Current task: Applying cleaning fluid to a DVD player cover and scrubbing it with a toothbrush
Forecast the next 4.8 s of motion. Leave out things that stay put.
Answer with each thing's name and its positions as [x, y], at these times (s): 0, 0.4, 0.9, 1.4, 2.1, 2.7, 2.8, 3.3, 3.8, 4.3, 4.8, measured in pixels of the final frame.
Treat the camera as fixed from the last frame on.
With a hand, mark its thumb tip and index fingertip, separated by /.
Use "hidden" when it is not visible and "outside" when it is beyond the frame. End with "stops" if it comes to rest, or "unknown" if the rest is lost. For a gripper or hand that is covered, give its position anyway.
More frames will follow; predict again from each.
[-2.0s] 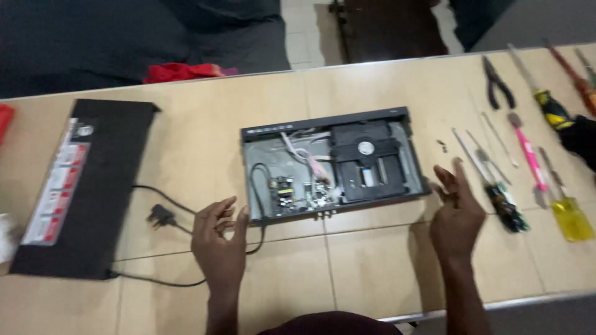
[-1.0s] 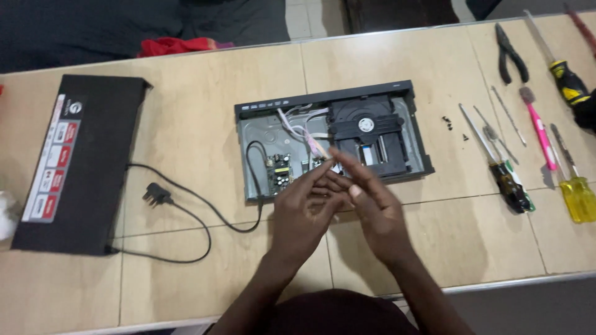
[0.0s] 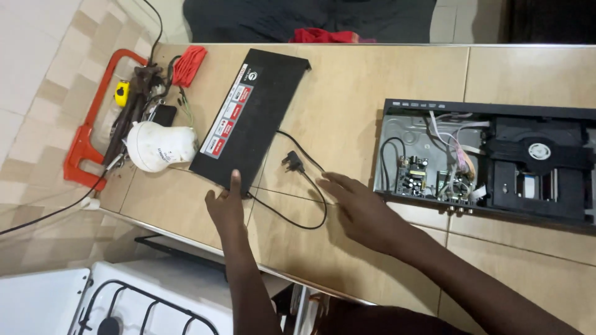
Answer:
black DVD player cover: [250, 121] [251, 117] [254, 117] [314, 87] outside outside outside outside outside stops
open DVD player chassis: [494, 163] [494, 163] [494, 163] [494, 163] [462, 169] [460, 161] [462, 160] [473, 160] stops
black power cord with plug: [294, 163] [294, 163] [294, 163] [294, 163] [294, 163] [294, 163] [294, 163] [294, 163] [294, 163] [335, 175] [364, 168]
left hand: [236, 171]/[211, 194] [219, 153]/[202, 172] [211, 161]/[200, 167] [245, 184]/[240, 185] [385, 138]/[374, 131] [370, 137]/[370, 141] [373, 136]/[371, 139] [312, 162]/[301, 154] [297, 216]/[262, 215] [317, 175]/[317, 162] [370, 173]/[360, 162]
right hand: [341, 209]/[317, 183] [304, 175]/[302, 157] [259, 132]/[268, 117] [370, 144]/[365, 114] outside outside outside outside outside [595, 222]/outside [586, 218]/outside

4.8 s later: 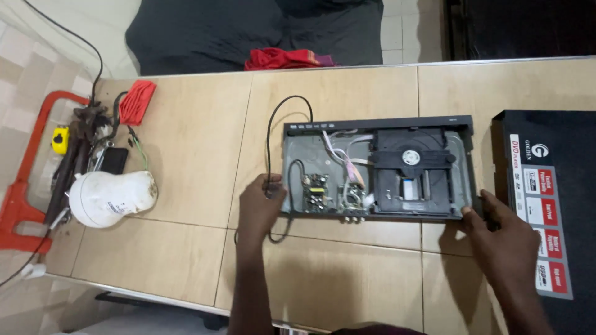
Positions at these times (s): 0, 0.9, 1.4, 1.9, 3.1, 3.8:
black DVD player cover: [554, 209] [554, 209] [554, 209] [501, 186] [528, 204] [512, 189]
open DVD player chassis: [377, 167] [283, 154] [349, 191] stops
black power cord with plug: [271, 186] [173, 166] [150, 221] outside stops
left hand: [285, 188]/[278, 178] [201, 170]/[207, 163] [185, 221]/[165, 204] [432, 122]/[395, 102] [439, 216]/[420, 206] [437, 207]/[421, 197]
right hand: [464, 210]/[484, 191] [326, 206]/[350, 181] [476, 270]/[462, 262] outside outside outside

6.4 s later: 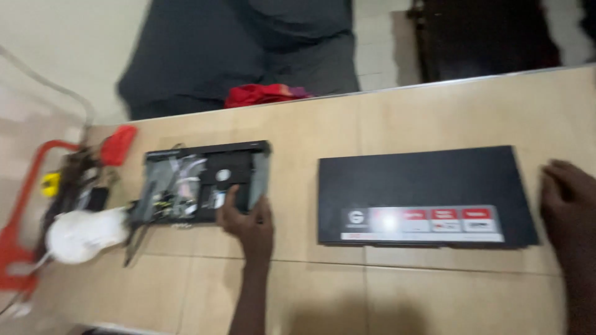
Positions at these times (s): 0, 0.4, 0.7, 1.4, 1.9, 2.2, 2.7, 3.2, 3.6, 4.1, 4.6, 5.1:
open DVD player chassis: [203, 184] [195, 184] [189, 187] hidden hidden hidden hidden hidden hidden [195, 186] stops
black cloth: outside outside outside outside outside outside outside outside outside [513, 292] [497, 307] [457, 295]
left hand: [265, 199]/[255, 191] [248, 199]/[229, 191] [244, 201]/[230, 194] [396, 239]/[399, 222] [503, 315]/[506, 320] outside outside outside [515, 298]/[500, 289] [460, 259]/[480, 232] [461, 296]/[463, 267] [445, 305]/[448, 289]
right hand: [544, 178]/[548, 167] [488, 160]/[485, 152] [487, 155]/[480, 147] outside outside outside outside outside outside outside unknown

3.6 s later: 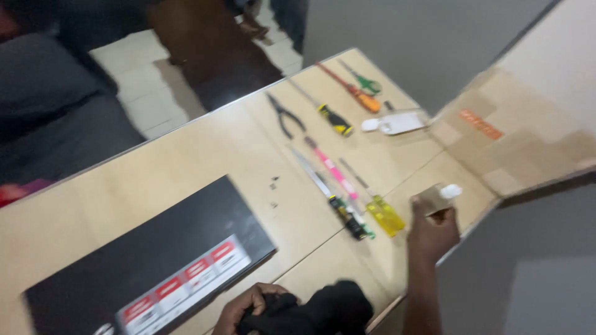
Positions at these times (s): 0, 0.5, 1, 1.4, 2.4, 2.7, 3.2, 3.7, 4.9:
black cloth: [312, 312] [242, 324] outside outside outside outside outside outside outside
left hand: [255, 322]/[257, 313] [200, 319]/[210, 278] outside/[232, 307] outside outside outside outside outside outside
right hand: [416, 199]/[431, 201] [426, 221]/[422, 198] unknown

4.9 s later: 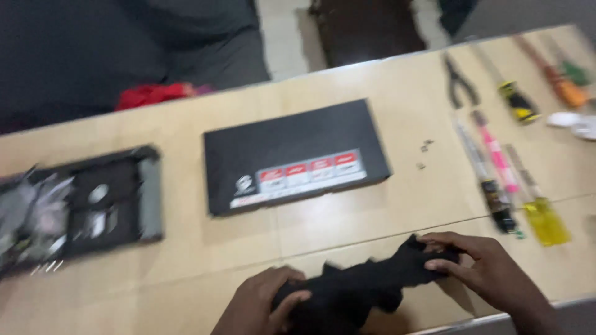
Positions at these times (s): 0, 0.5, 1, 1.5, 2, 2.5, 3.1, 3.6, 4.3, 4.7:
black DVD player cover: [294, 156] [294, 156] [322, 165] [321, 167] [313, 166] [311, 169] [308, 171] [308, 171] [305, 172] [303, 174]
clear bottle with white cap: hidden outside [532, 193] [426, 164] [410, 167] [410, 167] [408, 165] [387, 165] [343, 173] [342, 172]
left hand: [305, 296]/[302, 279] [221, 182]/[194, 164] [265, 199]/[228, 167] [271, 209]/[237, 179] [264, 207]/[235, 178] [260, 205]/[235, 179] [256, 206]/[234, 180] stops
right hand: [432, 262]/[429, 245] outside [502, 195]/[505, 180] [417, 179]/[423, 152] [417, 173]/[408, 151] [426, 175]/[415, 148] [423, 173]/[413, 146] [397, 182]/[390, 148] [362, 177]/[344, 155] [359, 177]/[343, 154]

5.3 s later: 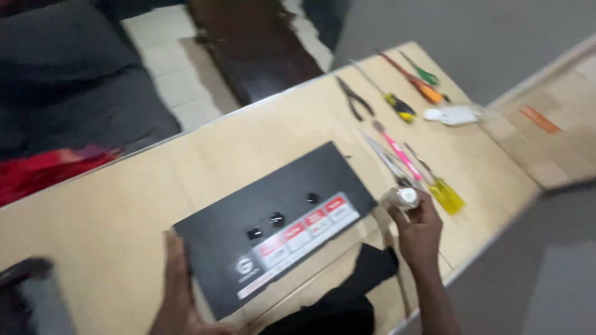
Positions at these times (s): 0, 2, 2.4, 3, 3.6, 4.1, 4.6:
black DVD player cover: [273, 228] [284, 216] [281, 213] [273, 221] [261, 232] [264, 233] [283, 209]
clear bottle with white cap: [400, 199] [407, 183] stops
green and white toothbrush: hidden hidden [332, 243] [311, 224] [451, 188] hidden hidden
pink toothbrush: [399, 154] [399, 154] [399, 154] [399, 154] [399, 154] [399, 140] hidden
left hand: [236, 332]/[177, 239] [240, 280]/[202, 255] [230, 278]/[206, 257] [253, 282]/[208, 253] [176, 273]/[188, 266] [187, 273]/[196, 264] [255, 270]/[216, 247]
right hand: [387, 206]/[403, 191] [446, 218]/[445, 207] [349, 271]/[339, 253] [338, 260]/[329, 246] [464, 215]/[464, 211] [410, 160]/[411, 163] [422, 209]/[419, 205]

